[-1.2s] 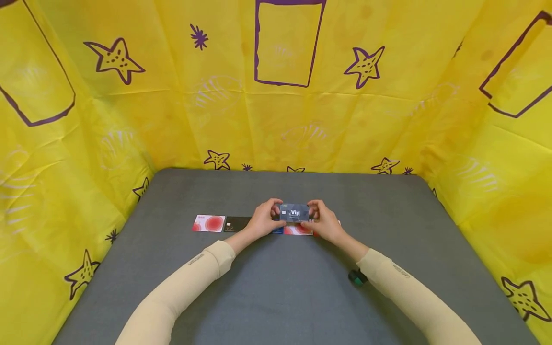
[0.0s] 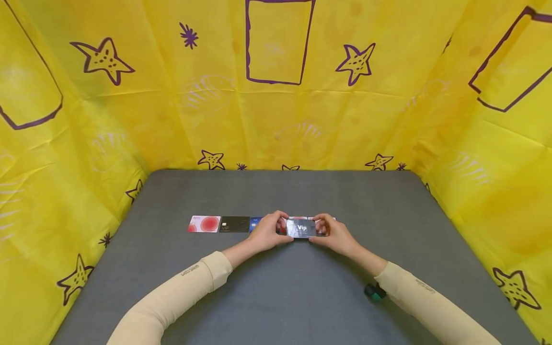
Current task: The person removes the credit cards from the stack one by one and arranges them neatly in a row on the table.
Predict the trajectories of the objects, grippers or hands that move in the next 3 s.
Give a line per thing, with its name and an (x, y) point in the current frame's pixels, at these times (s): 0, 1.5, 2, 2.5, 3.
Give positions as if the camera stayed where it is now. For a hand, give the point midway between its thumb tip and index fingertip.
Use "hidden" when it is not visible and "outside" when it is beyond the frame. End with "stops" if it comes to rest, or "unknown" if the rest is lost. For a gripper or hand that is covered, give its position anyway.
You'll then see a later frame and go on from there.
dark VIP credit card: (301, 227) (335, 225) (346, 224) (352, 222) (352, 223)
left hand: (288, 231) (323, 228) (335, 226) (341, 225) (341, 225)
right hand: (309, 231) (345, 228) (356, 226) (362, 225) (362, 225)

